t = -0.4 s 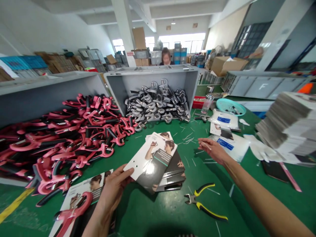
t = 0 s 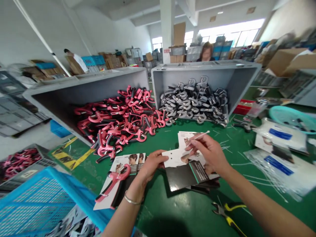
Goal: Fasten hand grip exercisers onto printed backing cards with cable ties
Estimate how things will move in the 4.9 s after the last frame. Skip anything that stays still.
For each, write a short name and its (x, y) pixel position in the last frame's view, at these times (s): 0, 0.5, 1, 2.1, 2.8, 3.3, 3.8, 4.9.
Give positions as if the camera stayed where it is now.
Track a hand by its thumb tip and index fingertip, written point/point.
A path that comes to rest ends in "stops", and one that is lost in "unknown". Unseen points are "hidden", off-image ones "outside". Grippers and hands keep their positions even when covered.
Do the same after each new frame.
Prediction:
printed backing card: (185, 169) (181, 169) (182, 170) (182, 171) (184, 168) (196, 164) (200, 164) (200, 164)
gray hand grip exerciser: hidden hidden hidden hidden hidden (206, 118) hidden (199, 164)
white cable tie: (198, 137) (184, 146) (177, 152) (172, 158) (183, 150) (193, 175) (200, 170) hidden
left hand: (171, 156)/(171, 153) (169, 159)/(169, 154) (170, 163)/(168, 160) (171, 162)/(168, 156) (171, 152)/(170, 150) (185, 169)/(178, 160) (179, 155)/(179, 142) (198, 150)/(201, 150)
right hand: (196, 140)/(195, 141) (181, 146)/(179, 146) (176, 152)/(173, 153) (175, 158)/(171, 157) (192, 145)/(189, 146) (203, 121)/(205, 118) unknown

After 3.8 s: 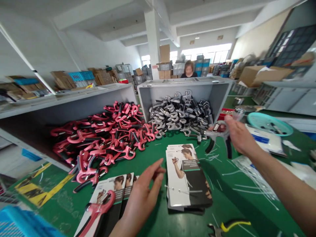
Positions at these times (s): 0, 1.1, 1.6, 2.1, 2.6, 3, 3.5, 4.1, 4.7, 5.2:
printed backing card: (188, 178) (188, 178) (188, 178) (188, 178) (188, 178) (188, 178) (188, 178) (188, 178) (186, 185) (182, 184)
left hand: (163, 176)/(164, 161) (186, 166)/(188, 165) (185, 169)/(187, 168) (184, 168)/(186, 168) (184, 168)/(186, 168) (183, 168)/(185, 169) (183, 167)/(185, 167) (181, 166)/(183, 168) (195, 205)/(183, 188) unknown

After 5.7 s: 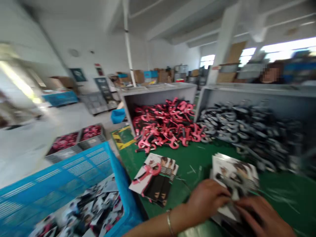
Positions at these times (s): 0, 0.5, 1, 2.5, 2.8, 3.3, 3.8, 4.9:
printed backing card: (235, 191) (234, 188) (232, 187) (233, 185) (236, 183) (232, 184) (242, 188) (240, 188)
gray hand grip exerciser: (233, 188) (238, 183) (234, 182) (235, 180) (235, 175) (231, 179) (247, 187) (245, 187)
yellow-handled cutting pliers: outside outside outside outside outside outside hidden (275, 207)
left hand: (234, 203)/(235, 202) (230, 193)/(232, 193) (233, 193)/(232, 193) (231, 199)/(230, 188) (219, 187)/(221, 182) (223, 179)/(213, 169) (237, 184)/(228, 172) (233, 186)/(227, 173)

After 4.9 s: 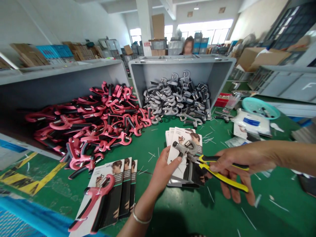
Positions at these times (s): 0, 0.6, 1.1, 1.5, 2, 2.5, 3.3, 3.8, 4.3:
printed backing card: (186, 154) (186, 152) (193, 158) (194, 150) (184, 151) (186, 150) (188, 154) (149, 171) (95, 195)
gray hand grip exerciser: (188, 152) (187, 151) (195, 157) (196, 148) (185, 147) (186, 147) (188, 149) (149, 167) (93, 193)
yellow-handled cutting pliers: (205, 163) (203, 163) (213, 169) (209, 167) (205, 165) (200, 167) (202, 167) (223, 185) (216, 171)
left hand: (180, 157)/(175, 147) (182, 159)/(176, 148) (188, 162)/(184, 150) (189, 156)/(183, 144) (180, 152)/(175, 145) (181, 152)/(176, 144) (183, 153)/(178, 145) unknown
right hand: (207, 166)/(209, 182) (205, 174)/(211, 176) (220, 180)/(218, 184) unknown

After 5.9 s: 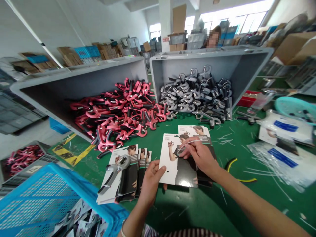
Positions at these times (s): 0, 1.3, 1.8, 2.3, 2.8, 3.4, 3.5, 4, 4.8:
printed backing card: (179, 161) (179, 162) (180, 161) (177, 160) (182, 162) (197, 161) (197, 160) (195, 162) (194, 159)
white cable tie: (190, 142) (179, 152) (179, 153) (178, 157) (190, 158) (193, 159) (194, 160) (196, 161) hidden
white cable tie: hidden hidden hidden hidden hidden hidden hidden (251, 205) (247, 131)
left hand: (165, 165)/(165, 164) (168, 158)/(170, 157) (175, 161)/(172, 165) (166, 152)/(168, 149) (178, 158)/(173, 149) (196, 157)/(187, 149) (196, 157)/(186, 148) (195, 158)/(186, 149) (171, 148)/(172, 147)
right hand: (186, 144)/(184, 145) (180, 153)/(179, 155) (183, 152)/(178, 155) (180, 158)/(179, 156) (202, 152)/(200, 153) (223, 145)/(218, 139) (222, 158)/(216, 149) (251, 194)/(253, 193) (241, 135)/(237, 136)

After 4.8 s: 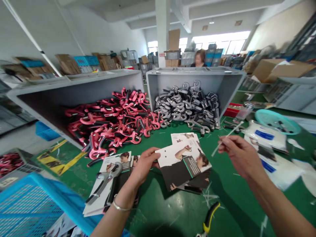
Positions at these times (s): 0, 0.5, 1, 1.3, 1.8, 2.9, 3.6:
printed backing card: (184, 165) (182, 170) (197, 189) (195, 185) (196, 179) (197, 194) (198, 195)
white cable tie: (226, 138) (186, 150) (192, 148) (188, 149) (185, 153) (180, 160) (181, 161)
left hand: (162, 155)/(163, 154) (167, 155)/(170, 154) (169, 154)/(175, 158) (173, 164)/(173, 166) (171, 160)/(175, 161) (177, 175)/(180, 171) (177, 177)/(178, 175)
right hand: (222, 142)/(219, 143) (182, 150)/(180, 150) (184, 157)/(184, 158) (184, 153)/(184, 155) (178, 151)/(179, 153) (180, 161)/(179, 163) (181, 162)/(181, 165)

